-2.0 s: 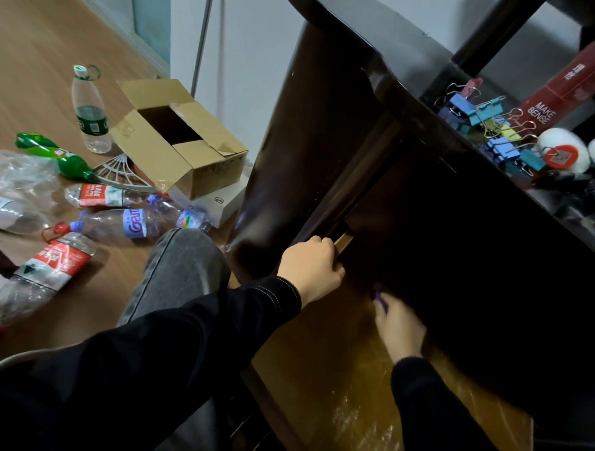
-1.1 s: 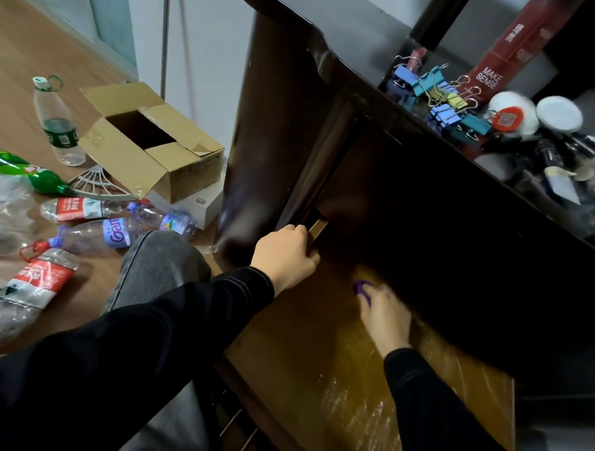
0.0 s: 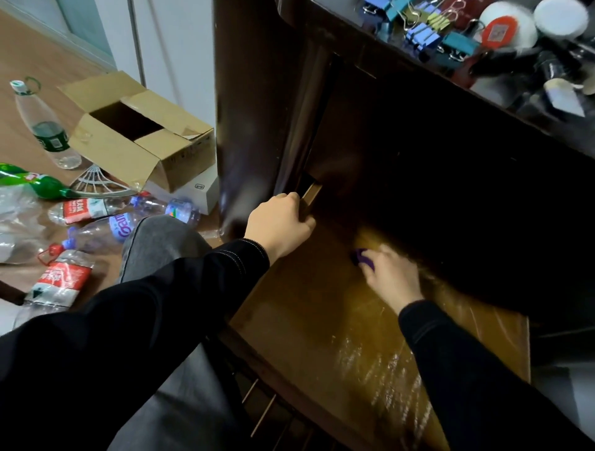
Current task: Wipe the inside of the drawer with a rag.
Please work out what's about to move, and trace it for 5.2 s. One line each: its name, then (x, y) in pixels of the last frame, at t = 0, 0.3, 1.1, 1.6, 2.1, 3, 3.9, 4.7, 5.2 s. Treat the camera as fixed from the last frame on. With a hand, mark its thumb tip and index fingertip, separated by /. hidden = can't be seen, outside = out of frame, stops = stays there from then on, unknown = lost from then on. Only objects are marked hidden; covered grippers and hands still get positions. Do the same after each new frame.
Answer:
purple rag: (363, 259) (333, 347) (335, 336) (320, 386) (339, 339) (360, 330) (382, 268) (386, 256) (385, 246)
left hand: (312, 213)/(297, 209) (313, 214)/(296, 211) (312, 214)/(296, 214) (311, 215)/(297, 213) (310, 216)/(297, 214) (315, 238)/(319, 205) (315, 288)/(331, 270) (324, 279)/(325, 272) (324, 273)/(329, 266)
right hand: (362, 260)/(364, 250) (336, 362)/(332, 342) (337, 342)/(334, 331) (344, 392)/(330, 390) (339, 343)/(333, 330) (355, 335)/(352, 322) (381, 274)/(384, 263) (386, 259)/(390, 255) (385, 249)/(390, 252)

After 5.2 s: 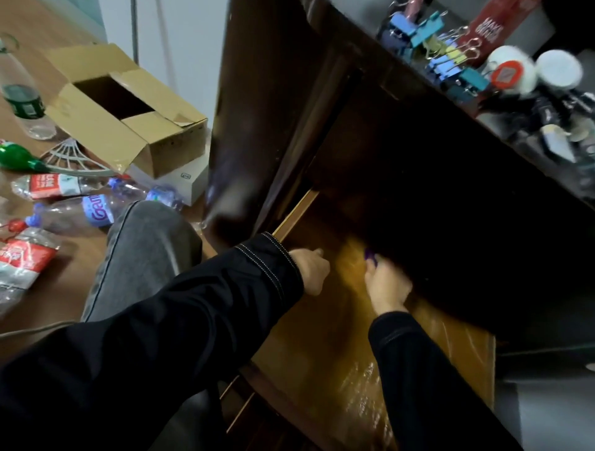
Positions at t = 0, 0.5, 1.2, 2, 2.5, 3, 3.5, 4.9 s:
purple rag: (371, 257) (370, 258) (382, 274) (402, 316) (388, 320) (341, 311) (352, 311) (366, 306)
left hand: (311, 279)/(315, 271) (311, 278)/(313, 272) (313, 281)/(314, 272) (343, 271)/(345, 274) (390, 297)/(390, 300) (367, 295)/(373, 296) (354, 319)/(371, 299) (376, 305)/(388, 303)
right hand: (371, 260)/(374, 263) (376, 260)/(377, 262) (381, 277)/(384, 276) (400, 296)/(381, 298) (387, 301)/(368, 301) (467, 330)/(456, 332) (462, 353)/(455, 352) (469, 353)/(472, 357)

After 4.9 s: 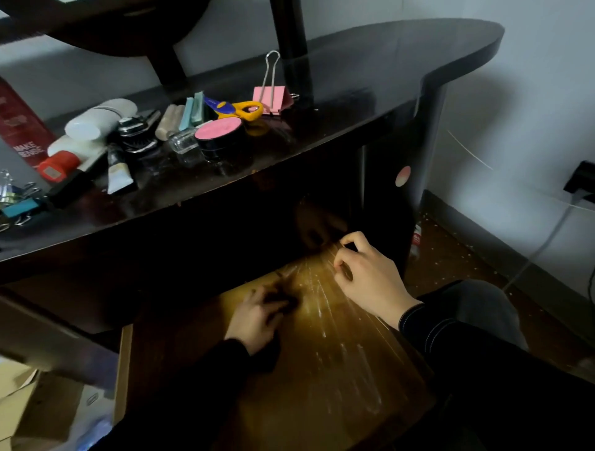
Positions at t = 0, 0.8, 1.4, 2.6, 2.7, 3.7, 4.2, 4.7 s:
purple rag: (275, 321) (264, 352) (308, 430) (337, 431) (299, 408) (306, 387) (298, 345) (292, 315)
left hand: (279, 312)/(286, 298) (271, 326)/(273, 309) (296, 430)/(317, 420) (322, 440)/(344, 427) (311, 368)/(320, 351) (314, 366)/(325, 348) (304, 318)/(300, 300) (293, 285)/(294, 273)

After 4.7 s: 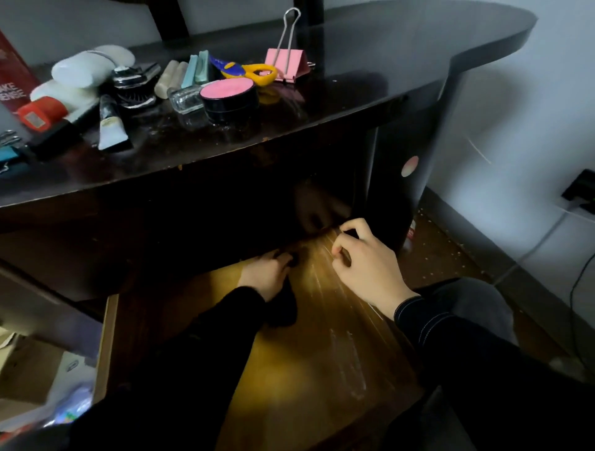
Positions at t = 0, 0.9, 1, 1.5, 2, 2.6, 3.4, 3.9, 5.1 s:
purple rag: (284, 298) (286, 282) (290, 302) (285, 275) (282, 282) (266, 292) (294, 307) (292, 289) (301, 294)
left hand: (287, 267)/(289, 255) (295, 278)/(293, 255) (293, 311)/(299, 278) (282, 260)/(291, 236) (282, 261)/(288, 240) (259, 275)/(260, 256) (289, 294)/(292, 269) (285, 273)/(281, 253) (295, 284)/(297, 261)

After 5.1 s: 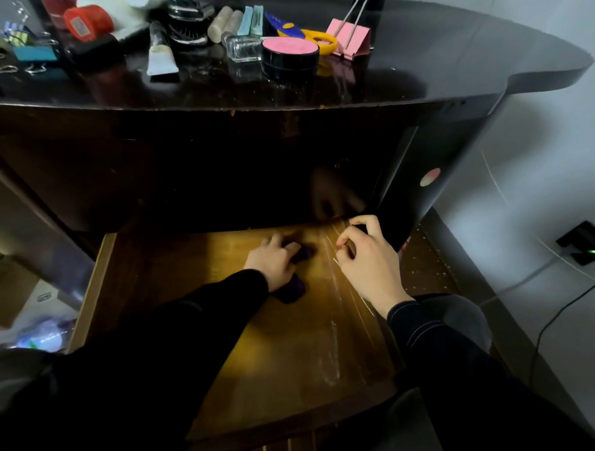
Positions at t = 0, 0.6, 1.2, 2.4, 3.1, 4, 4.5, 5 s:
purple rag: (294, 277) (294, 310) (307, 308) (312, 279) (318, 279) (337, 371) (337, 315) (317, 232)
left hand: (291, 266)/(297, 244) (298, 296)/(310, 274) (311, 295)/(326, 276) (309, 268)/(314, 247) (313, 266)/(318, 249) (326, 363)/(350, 357) (326, 314)/(340, 303) (305, 225)/(305, 226)

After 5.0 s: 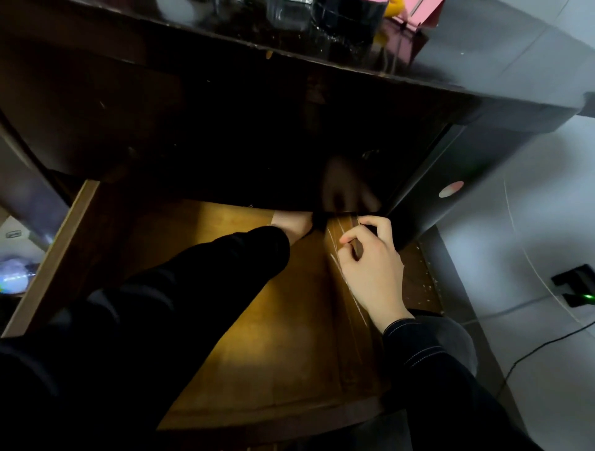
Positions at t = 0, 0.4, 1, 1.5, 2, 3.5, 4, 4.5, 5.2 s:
purple rag: (318, 223) (290, 330) (260, 269) (296, 303) (308, 365) (88, 375) (83, 380) (99, 393) (71, 397)
left hand: (307, 213)/(307, 214) (289, 317)/(310, 313) (264, 257)/(266, 229) (231, 320)/(241, 312) (220, 317)/(228, 316) (86, 217)/(81, 192) stops
right hand: (344, 248)/(342, 248) (343, 255)/(344, 258) (267, 228)/(232, 229) (300, 313)/(283, 288) (318, 380)/(315, 361) (70, 408)/(63, 368) (69, 408)/(46, 382) (115, 381)/(56, 398) (79, 406)/(16, 408)

